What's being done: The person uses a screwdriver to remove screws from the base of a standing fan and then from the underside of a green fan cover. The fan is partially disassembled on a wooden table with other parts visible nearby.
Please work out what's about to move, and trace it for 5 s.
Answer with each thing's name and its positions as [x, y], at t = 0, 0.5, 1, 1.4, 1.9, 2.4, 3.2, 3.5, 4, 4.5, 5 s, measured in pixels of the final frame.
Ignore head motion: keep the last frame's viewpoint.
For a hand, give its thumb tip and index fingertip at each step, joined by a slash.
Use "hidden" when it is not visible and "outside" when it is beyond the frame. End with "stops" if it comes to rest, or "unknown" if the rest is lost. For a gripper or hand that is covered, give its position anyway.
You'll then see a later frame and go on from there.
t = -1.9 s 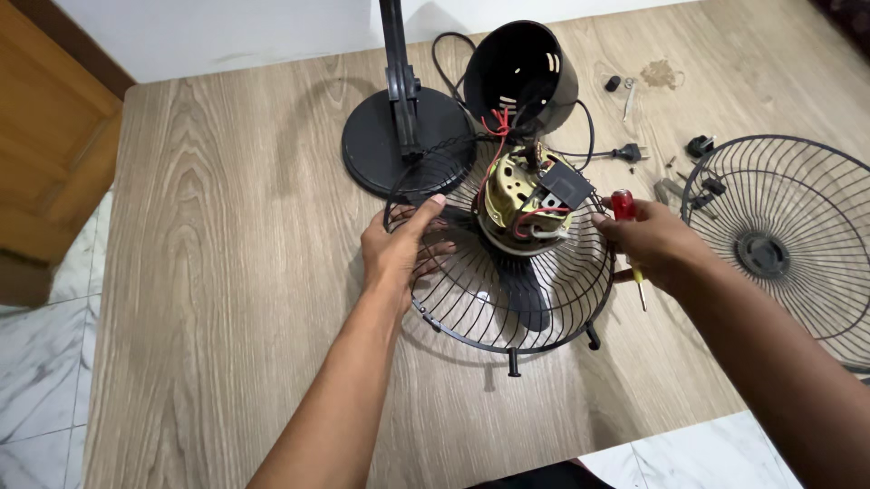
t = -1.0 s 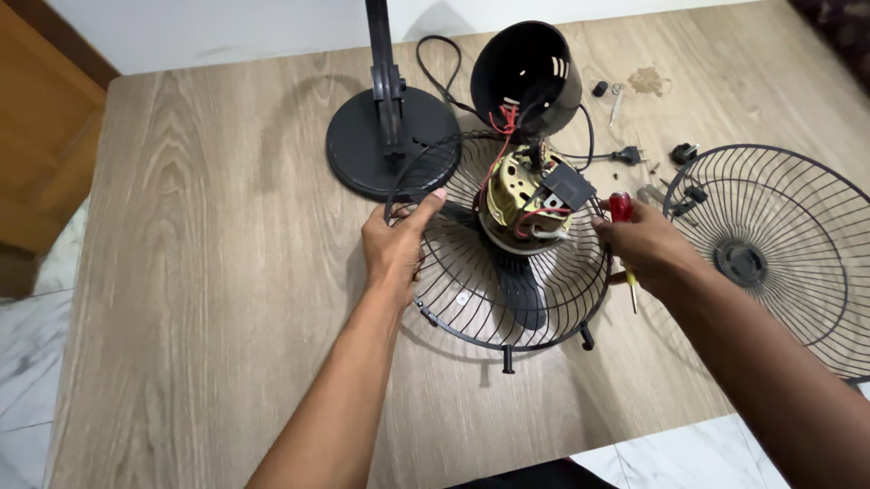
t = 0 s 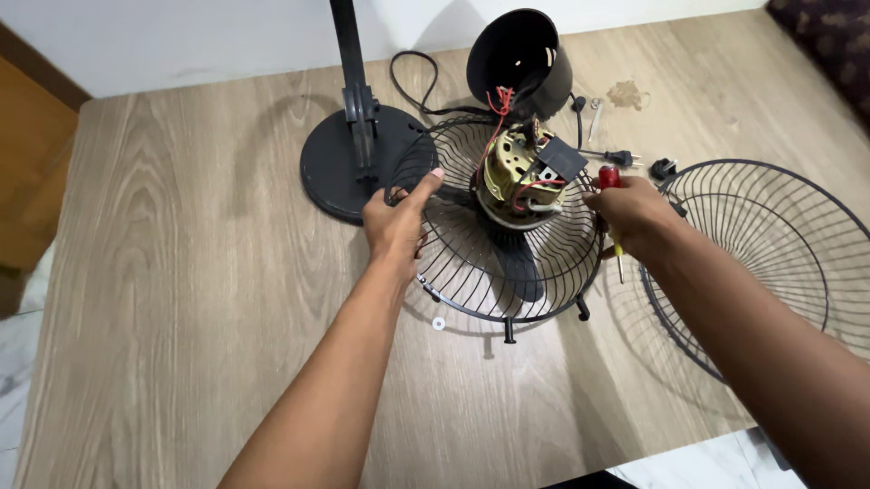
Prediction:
fan motor with wire guard and housing: [514, 193] [511, 171] [513, 168] [518, 172] [503, 146] stops
fan stand with round green-bottomed base: [366, 160] [366, 160] [366, 160] [366, 160] [366, 160] [366, 160] [338, 153] [339, 154] [328, 159] [302, 170] [283, 222]
red and yellow screwdriver: [614, 219] [608, 201] [606, 204] [606, 212] [602, 251] [539, 250] [385, 144] [366, 144] [366, 159] [372, 161] [395, 171]
left hand: [439, 172]/[404, 199] [438, 150]/[405, 178] [441, 142]/[408, 169] [440, 160]/[394, 157] [422, 182]/[410, 163] [320, 125]/[328, 138] [352, 135]/[307, 112] [355, 120]/[319, 106] [345, 113]/[318, 122] [300, 121]/[273, 135] [264, 177]/[248, 186]
right hand: [583, 194]/[589, 191] [579, 177]/[586, 176] [574, 177]/[583, 174] [575, 188]/[582, 181] [562, 227]/[565, 206] [483, 230]/[484, 232] [353, 137]/[357, 126] [338, 138]/[344, 133] [337, 152]/[339, 143] [340, 160]/[342, 148] [360, 170]/[354, 155]

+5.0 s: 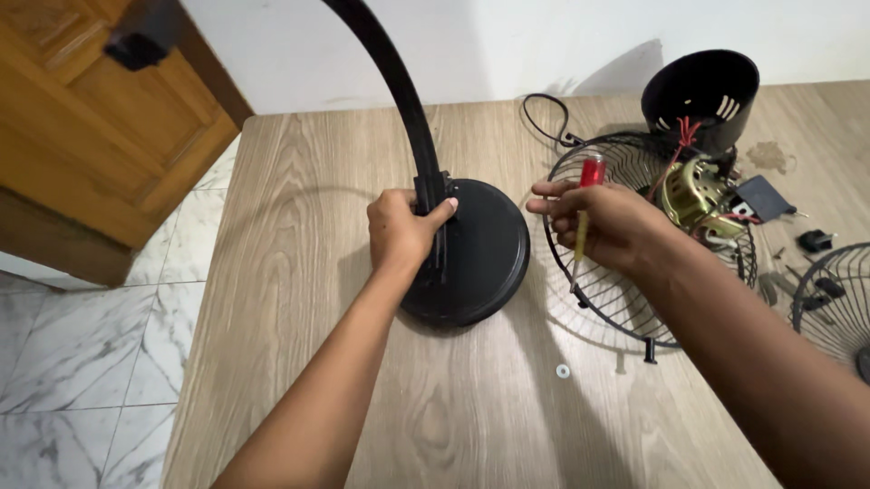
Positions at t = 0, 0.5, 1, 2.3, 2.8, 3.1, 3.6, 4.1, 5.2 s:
fan stand with round green-bottomed base: [458, 249] [485, 291] [544, 290] [543, 206] [535, 191] [540, 194] [517, 217] [528, 207] [536, 199]
red and yellow screwdriver: [585, 215] [619, 254] [626, 281] [703, 243] [726, 227] [726, 211] [827, 197] [830, 128] outside
left hand: [453, 204]/[432, 210] [469, 237]/[460, 243] [509, 239]/[516, 241] [521, 159]/[541, 167] [521, 122]/[539, 128] [527, 126]/[542, 132] [517, 142]/[532, 144] [524, 144]/[537, 143] [536, 142]/[547, 136]
right hand: [551, 209]/[537, 193] [577, 238]/[564, 220] [596, 265]/[585, 220] [664, 214]/[646, 213] [676, 210]/[655, 217] [678, 198]/[659, 214] outside/[801, 170] outside/[869, 137] outside

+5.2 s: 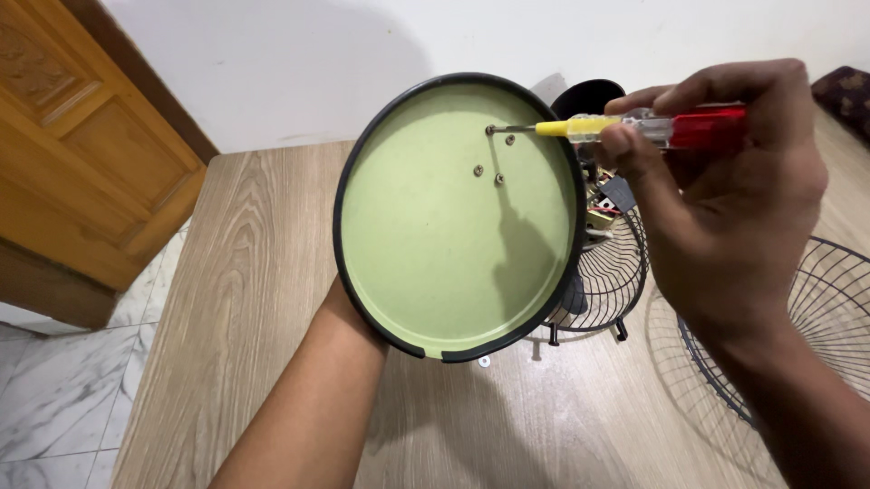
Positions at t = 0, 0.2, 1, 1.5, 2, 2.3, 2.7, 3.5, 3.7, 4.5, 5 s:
fan stand with round green-bottomed base: [459, 217] [460, 226] [459, 256] [456, 251] [468, 254] [468, 264] [467, 266] [464, 252] [464, 253] [458, 242] [458, 244]
red and yellow screwdriver: [625, 129] [626, 138] [590, 191] [590, 192] [582, 211] [571, 222] [572, 226] [595, 228] [589, 228] [583, 206] [606, 200]
left hand: [452, 168]/[465, 164] [450, 167]/[464, 163] [460, 178]/[471, 170] [467, 178]/[477, 169] [480, 185]/[491, 174] [481, 191]/[491, 178] [465, 179]/[480, 180] [464, 176]/[484, 173] [458, 171]/[483, 170] [434, 154]/[477, 164] [429, 136]/[488, 161]
right hand: [624, 124]/[683, 104] [610, 140]/[664, 91] [601, 191]/[602, 186] [596, 206]/[589, 182] [582, 218]/[569, 202] [572, 228]/[558, 214] [578, 233]/[566, 224] [603, 214]/[598, 231] [578, 209]/[577, 231] [550, 240]/[582, 233] [557, 220]/[590, 226]

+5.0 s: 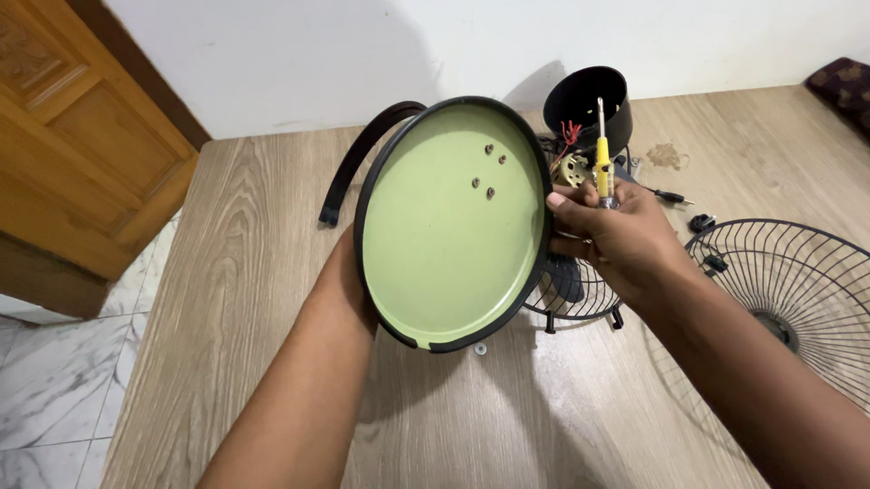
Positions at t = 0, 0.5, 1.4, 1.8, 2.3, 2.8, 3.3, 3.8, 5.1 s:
red and yellow screwdriver: [605, 179] [610, 185] [563, 223] [560, 216] [557, 207] [558, 204] [561, 198] [563, 214] [560, 225]
left hand: [424, 112]/[485, 139] [504, 119]/[454, 150] [454, 158]/[437, 142] [456, 157]/[436, 141] [480, 110]/[431, 179] [472, 106]/[433, 175] [461, 97]/[427, 169] [472, 110]/[440, 167] [467, 99]/[433, 164]
right hand: [554, 200]/[588, 206] [562, 209]/[594, 211] [562, 226]/[563, 220] [556, 225]/[554, 210] [557, 221]/[561, 207] [559, 207]/[555, 195] [559, 213]/[553, 192] [558, 198]/[537, 204] [550, 211]/[531, 211]

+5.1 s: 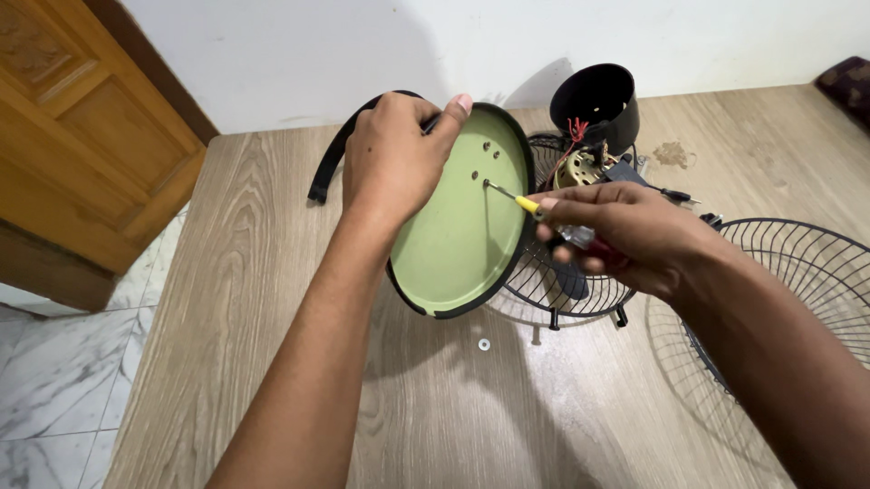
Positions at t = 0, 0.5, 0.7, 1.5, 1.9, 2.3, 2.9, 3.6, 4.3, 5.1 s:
red and yellow screwdriver: [559, 224] [548, 217] [552, 211] [552, 225] [546, 220] [542, 218] [546, 226] [545, 222] [547, 224] [559, 232]
left hand: [467, 100]/[434, 164] [474, 112]/[445, 157] [472, 106]/[441, 152] [457, 149]/[440, 152] [455, 144]/[444, 146] [449, 137]/[440, 137] [455, 142]/[449, 138] [452, 142]/[443, 138] [453, 144]/[443, 139] [461, 150]/[446, 154]
right hand: [549, 210]/[530, 211] [539, 217]/[526, 201] [544, 227]/[534, 208] [548, 212]/[527, 220] [536, 212]/[521, 214] [532, 229]/[525, 206] [552, 217]/[527, 216] [518, 232]/[509, 206] [537, 226]/[521, 210] [542, 214]/[534, 227]

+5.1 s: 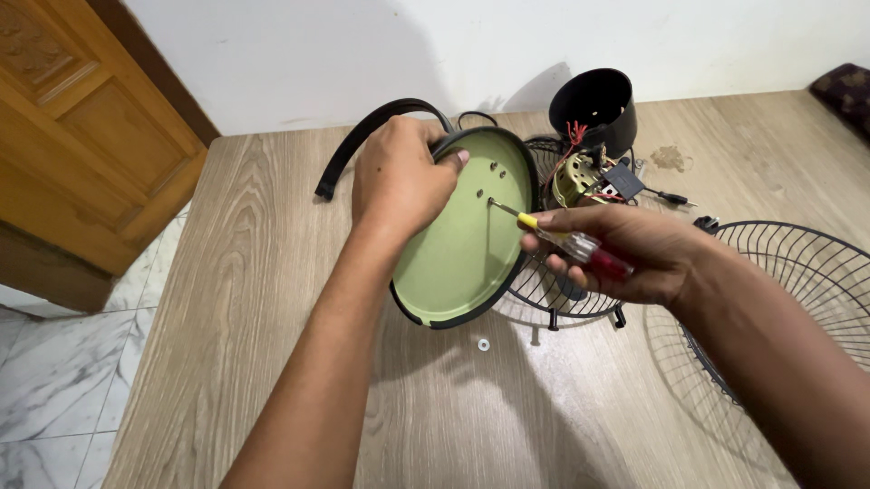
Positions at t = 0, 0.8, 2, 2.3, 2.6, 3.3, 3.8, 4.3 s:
red and yellow screwdriver: [560, 238] [549, 228] [544, 231] [538, 230] [526, 222] [552, 196] [547, 188] [543, 197]
left hand: [463, 156]/[449, 160] [461, 155]/[451, 158] [458, 156]/[448, 149] [455, 151]/[445, 143] [454, 149]/[444, 145] [463, 156]/[454, 153] stops
right hand: [544, 220]/[536, 233] [538, 226]/[530, 224] [538, 225]/[523, 223] [521, 227]/[511, 208] [529, 238]/[513, 209] [500, 201]/[503, 226] [499, 208]/[506, 213] [544, 188]/[520, 209]

